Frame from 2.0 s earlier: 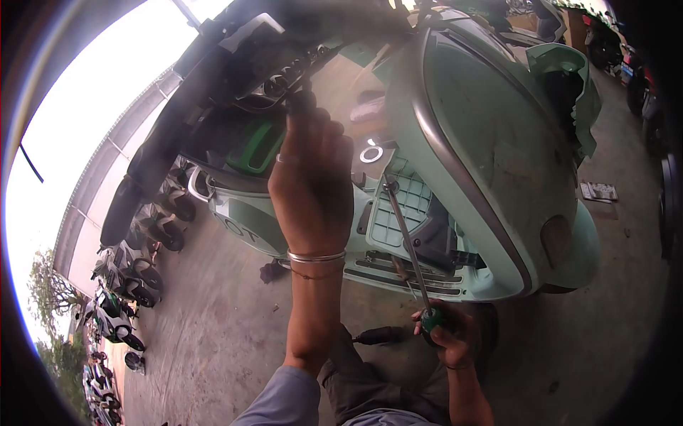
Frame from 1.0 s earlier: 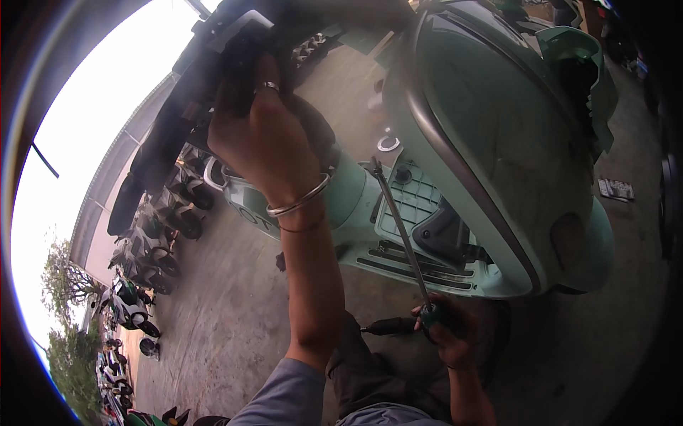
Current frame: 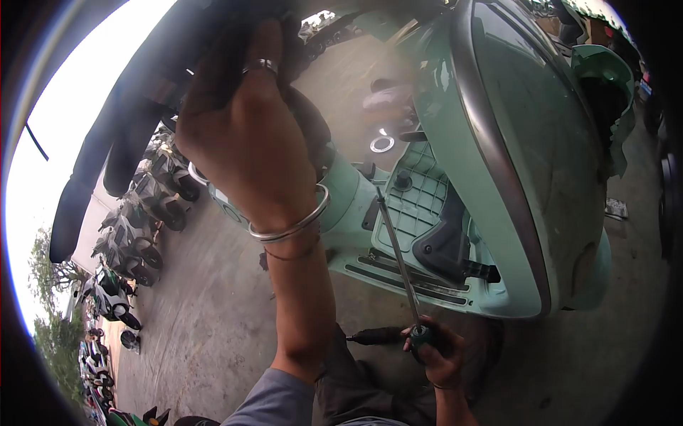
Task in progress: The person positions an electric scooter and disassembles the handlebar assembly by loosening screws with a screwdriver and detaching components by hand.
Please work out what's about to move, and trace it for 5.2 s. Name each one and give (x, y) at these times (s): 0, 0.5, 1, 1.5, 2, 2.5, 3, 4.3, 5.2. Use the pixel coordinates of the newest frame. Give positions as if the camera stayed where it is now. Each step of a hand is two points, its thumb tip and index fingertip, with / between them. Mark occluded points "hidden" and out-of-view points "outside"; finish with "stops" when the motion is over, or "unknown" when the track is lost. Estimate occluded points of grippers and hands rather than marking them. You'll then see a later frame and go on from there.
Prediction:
long screwdriver with green and black handle: (403, 275) (405, 269) (390, 205) (381, 177) (382, 158) (366, 130) (366, 135) (372, 142) (355, 135)
black scooter handlebar assembly: (192, 53) (185, 41) (170, 64) (177, 60) (176, 57) (183, 50) (192, 32) (181, 35) (196, 39)
left hand: (274, 45)/outside (260, 24)/outside (272, 12)/outside (275, 8)/outside (258, 24)/(240, 12) (262, 22)/(248, 19) (262, 22)/(247, 13) (248, 72)/(247, 37) (35, 205)/(78, 151)
right hand: (418, 349)/(422, 318) (428, 344)/(430, 311) (406, 290)/(410, 251) (406, 283)/(409, 241) (406, 271)/(409, 228) (380, 220)/(382, 183) (387, 218)/(389, 185) (418, 228)/(416, 193) (398, 219)/(395, 183)

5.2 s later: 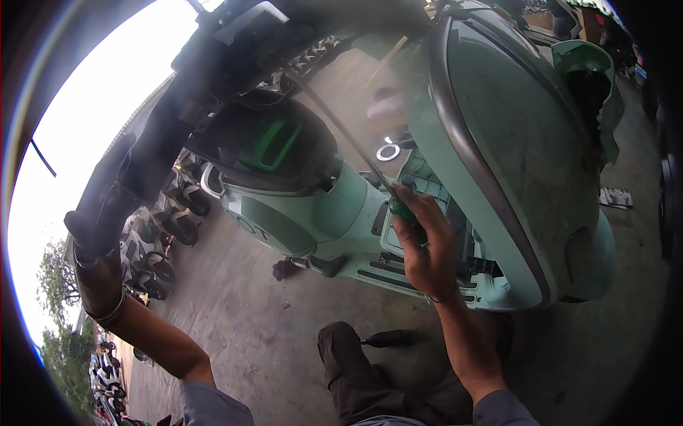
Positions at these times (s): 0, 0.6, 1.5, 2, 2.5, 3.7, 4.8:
long screwdriver with green and black handle: (359, 147) (344, 143) (357, 151) (350, 171) (387, 203) (429, 214) hidden
black scooter handlebar assembly: (213, 66) (217, 57) (219, 64) (216, 67) (218, 70) (201, 85) (195, 87)
small black switch on a cable: hidden hidden hidden hidden (333, 116) (333, 116) (307, 150)
left hand: (66, 211)/(107, 165) (108, 196)/(148, 136) (103, 196)/(144, 133) (113, 191)/(149, 133) (115, 187)/(142, 138) (121, 187)/(149, 154) (122, 190)/(153, 140)
right hand: (401, 219)/(396, 187) (390, 212)/(386, 181) (396, 217)/(391, 187) (387, 235)/(384, 205) (406, 263)/(406, 238) (434, 237)/(434, 229) (319, 165)/(288, 145)

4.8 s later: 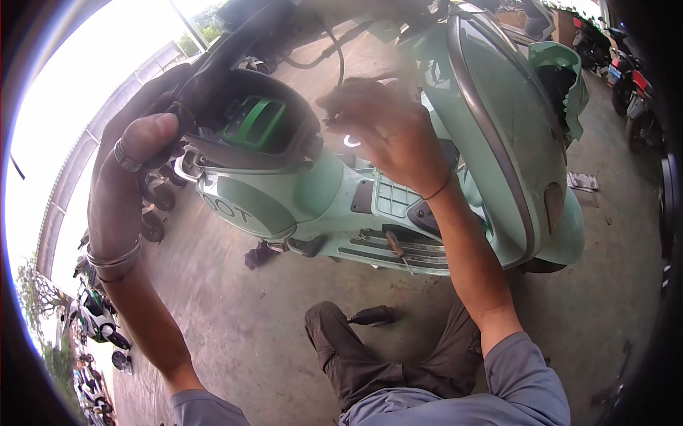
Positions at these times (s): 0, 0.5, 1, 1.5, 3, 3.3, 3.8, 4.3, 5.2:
black scooter handlebar assembly: (251, 32) (267, 18) (255, 24) (261, 17) (246, 12) (244, 10) (253, 10) (256, 19) (257, 20)
small black switch on a cable: (333, 109) (335, 19) (315, 13) (318, 10) (308, 8) (319, 8) (305, 8) (312, 11) (304, 9)
left hand: (159, 116)/(176, 87) (162, 119)/(172, 81) (139, 127)/(156, 96) (148, 115)/(163, 81) (153, 118)/(150, 91) (137, 120)/(145, 93) (156, 117)/(162, 87) (159, 118)/(160, 85) (152, 123)/(157, 90)
right hand: (347, 121)/(327, 98) (332, 32)/(353, 13) (322, 28)/(338, 17) (330, 20)/(334, 13) (323, 19)/(334, 8) (335, 20)/(352, 5) (318, 23)/(330, 6) (325, 24)/(332, 8) (314, 28)/(324, 17)

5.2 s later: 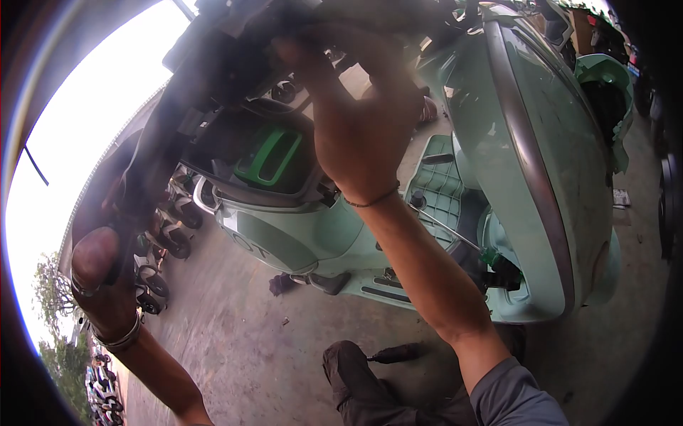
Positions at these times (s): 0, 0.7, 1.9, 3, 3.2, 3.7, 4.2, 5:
left hand: (88, 238)/(126, 153) (98, 241)/(116, 168) unknown
right hand: (290, 57)/(303, 39) (285, 55)/(294, 46) (292, 44)/(295, 36) (287, 52)/(292, 45) (294, 48)/(295, 43) (280, 43)/(283, 36) (284, 50)/(290, 53) (285, 42)/(290, 47)

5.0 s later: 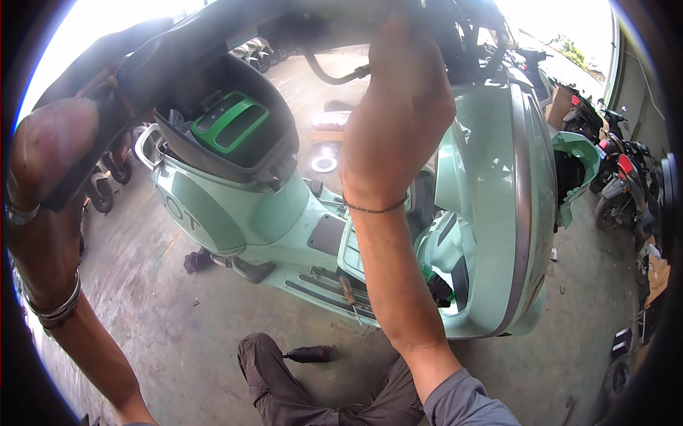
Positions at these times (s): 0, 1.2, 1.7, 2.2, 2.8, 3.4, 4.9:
long screwdriver with green and black handle: (424, 271) (424, 271) (424, 271) (424, 271) (424, 271) (424, 271) (401, 212)
black scooter handlebar assembly: hidden hidden hidden (288, 12) (301, 7) outside outside
right hand: (389, 17)/(375, 22) (389, 22)/(370, 35) (373, 31)/(362, 32) (387, 41)/(371, 39) (358, 64)/(386, 28) (353, 75)/(395, 18) (412, 298)/(413, 275)

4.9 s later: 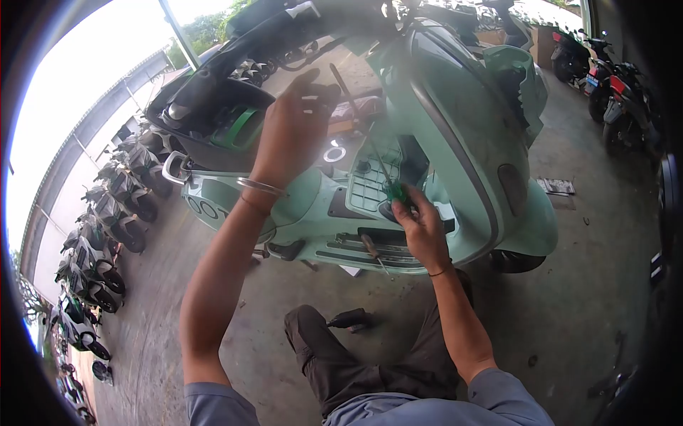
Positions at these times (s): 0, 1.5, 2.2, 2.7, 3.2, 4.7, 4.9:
long screwdriver with green and black handle: (374, 147) (347, 104) (351, 112) (346, 106) stops
left hand: (318, 103)/(315, 81) (330, 57)/(329, 55) (328, 73)/(337, 73) (340, 74)/(338, 72) (341, 88)/(343, 83) (344, 102)/(340, 97) (345, 103)/(336, 101)
right hand: (395, 204)/(395, 189) (390, 143)/(382, 136) (402, 147)/(384, 149) (393, 159)/(375, 163) (395, 153)/(372, 151) (391, 160)/(373, 149) (391, 157)/(373, 161)

